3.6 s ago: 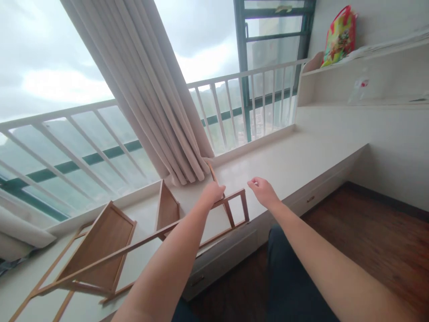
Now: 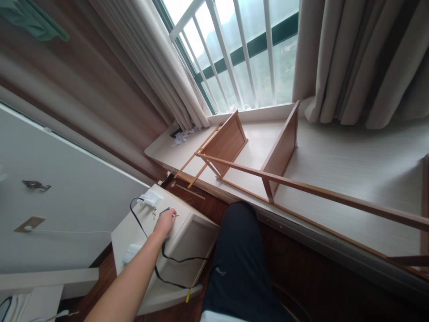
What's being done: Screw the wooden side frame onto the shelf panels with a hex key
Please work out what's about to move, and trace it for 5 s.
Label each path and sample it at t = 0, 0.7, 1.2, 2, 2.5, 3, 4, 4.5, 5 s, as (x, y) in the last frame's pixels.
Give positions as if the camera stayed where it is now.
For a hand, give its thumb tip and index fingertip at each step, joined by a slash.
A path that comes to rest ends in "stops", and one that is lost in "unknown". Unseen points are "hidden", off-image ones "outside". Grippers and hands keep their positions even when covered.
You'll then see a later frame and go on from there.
small metal screw: (176, 216) hidden hidden outside outside outside hidden hidden hidden
left hand: (174, 217)/(177, 216) (217, 212)/(214, 211) (388, 288)/outside outside outside outside outside outside outside

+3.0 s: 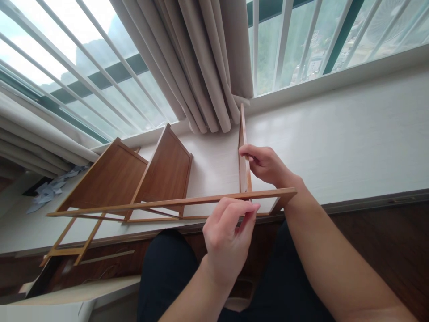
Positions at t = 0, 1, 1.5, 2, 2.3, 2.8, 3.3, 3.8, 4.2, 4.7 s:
small wooden shelf panel: (243, 161) (245, 159) (245, 158) (244, 157) (244, 155) (241, 154) (236, 164) (245, 170) stops
left hand: (253, 209)/(259, 211) (253, 206)/(254, 204) (248, 205)/(251, 205) (252, 204)/(252, 208) (255, 204)/(251, 183) (254, 205)/(251, 195) (251, 194)/(241, 194) (252, 191)/(246, 186) (256, 191)/(246, 189) (246, 152)/(231, 167)
right hand: (251, 161)/(242, 160) (249, 159)/(241, 158) (249, 160)/(242, 158) (249, 160)/(240, 158) (249, 160)/(239, 158) (249, 162)/(242, 165) (251, 172)/(248, 174) (295, 155)/(295, 157) (267, 215)/(269, 210) (240, 200)/(248, 205)

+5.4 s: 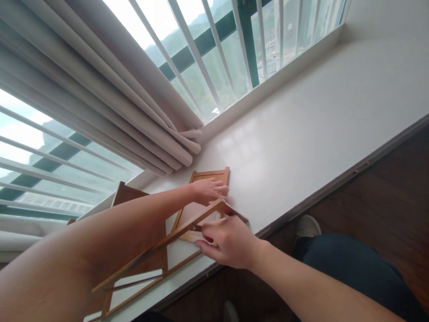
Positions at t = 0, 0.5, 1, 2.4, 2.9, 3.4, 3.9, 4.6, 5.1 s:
small wooden shelf panel: (201, 204) (192, 199) (181, 204) (186, 198) (188, 197) (189, 198) (178, 211) (180, 216) (168, 215)
left hand: (212, 204)/(228, 205) (198, 189)/(201, 190) (180, 186)/(181, 187) (185, 183)/(182, 180) (187, 182)/(185, 179) (189, 182)/(187, 179) (189, 203)/(192, 196) (192, 208)/(200, 203) (194, 224)/(202, 212)
right hand: (196, 244)/(207, 243) (191, 245)/(206, 242) (190, 240)/(204, 240) (204, 231)/(204, 229) (203, 231)/(204, 230) (203, 230)/(203, 231) stops

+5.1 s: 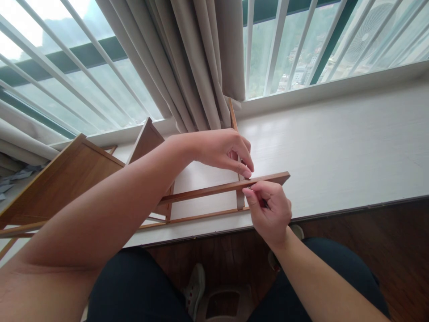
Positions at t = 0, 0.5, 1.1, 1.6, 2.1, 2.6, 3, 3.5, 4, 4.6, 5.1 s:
silver hex key: hidden hidden hidden (299, 205) (282, 205) (265, 204) (257, 211) (263, 202) (260, 221) (259, 209) (257, 205)
left hand: (249, 183)/(252, 176) (249, 193)/(258, 181) stops
right hand: (244, 191)/(250, 191) (245, 192)/(250, 192) (254, 207)/(263, 195) (302, 206)/(290, 209) (275, 213)/(267, 190) (268, 208)/(257, 190) (261, 219)/(265, 218) (268, 210)/(269, 199) (264, 217)/(256, 205) (269, 220)/(263, 222) (264, 223)/(259, 228)

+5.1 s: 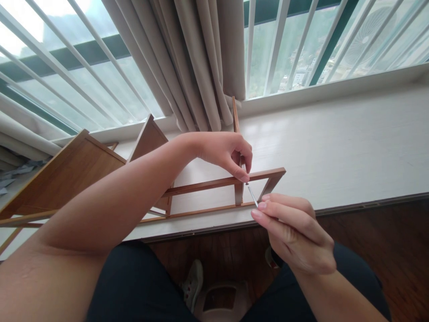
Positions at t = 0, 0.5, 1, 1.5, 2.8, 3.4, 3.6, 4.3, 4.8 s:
left hand: (248, 184)/(248, 178) (247, 184)/(248, 177) (248, 184)/(249, 177) (248, 183)/(248, 177) (247, 183)/(248, 176) (247, 183)/(248, 176) (248, 181)/(248, 176) (245, 175)/(250, 174) (247, 175)/(249, 172)
right hand: (260, 214)/(255, 216) (257, 207)/(251, 212) (262, 205)/(254, 208) (261, 211)/(252, 213) (257, 208)/(255, 207) (256, 207)/(256, 210) (255, 207)/(255, 211) (252, 208)/(245, 221) (248, 208)/(237, 214)

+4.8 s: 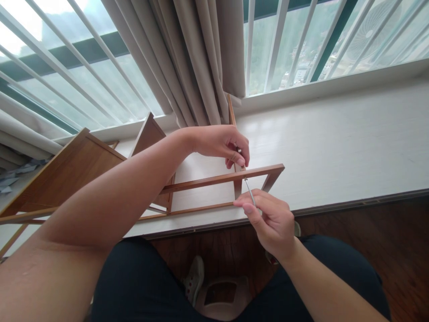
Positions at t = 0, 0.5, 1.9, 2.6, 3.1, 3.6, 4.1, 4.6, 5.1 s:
silver hex key: (252, 195) (255, 193) (249, 193) (236, 208) (253, 197) (253, 195) (256, 194) (253, 194) (251, 193)
right hand: (246, 203)/(235, 209) (256, 206)/(246, 206) (252, 205)/(225, 204) (237, 226)/(236, 231) (254, 213)/(256, 218) (256, 207)/(255, 215) (256, 205)/(258, 213) (253, 205)/(257, 212) (248, 206)/(252, 209)

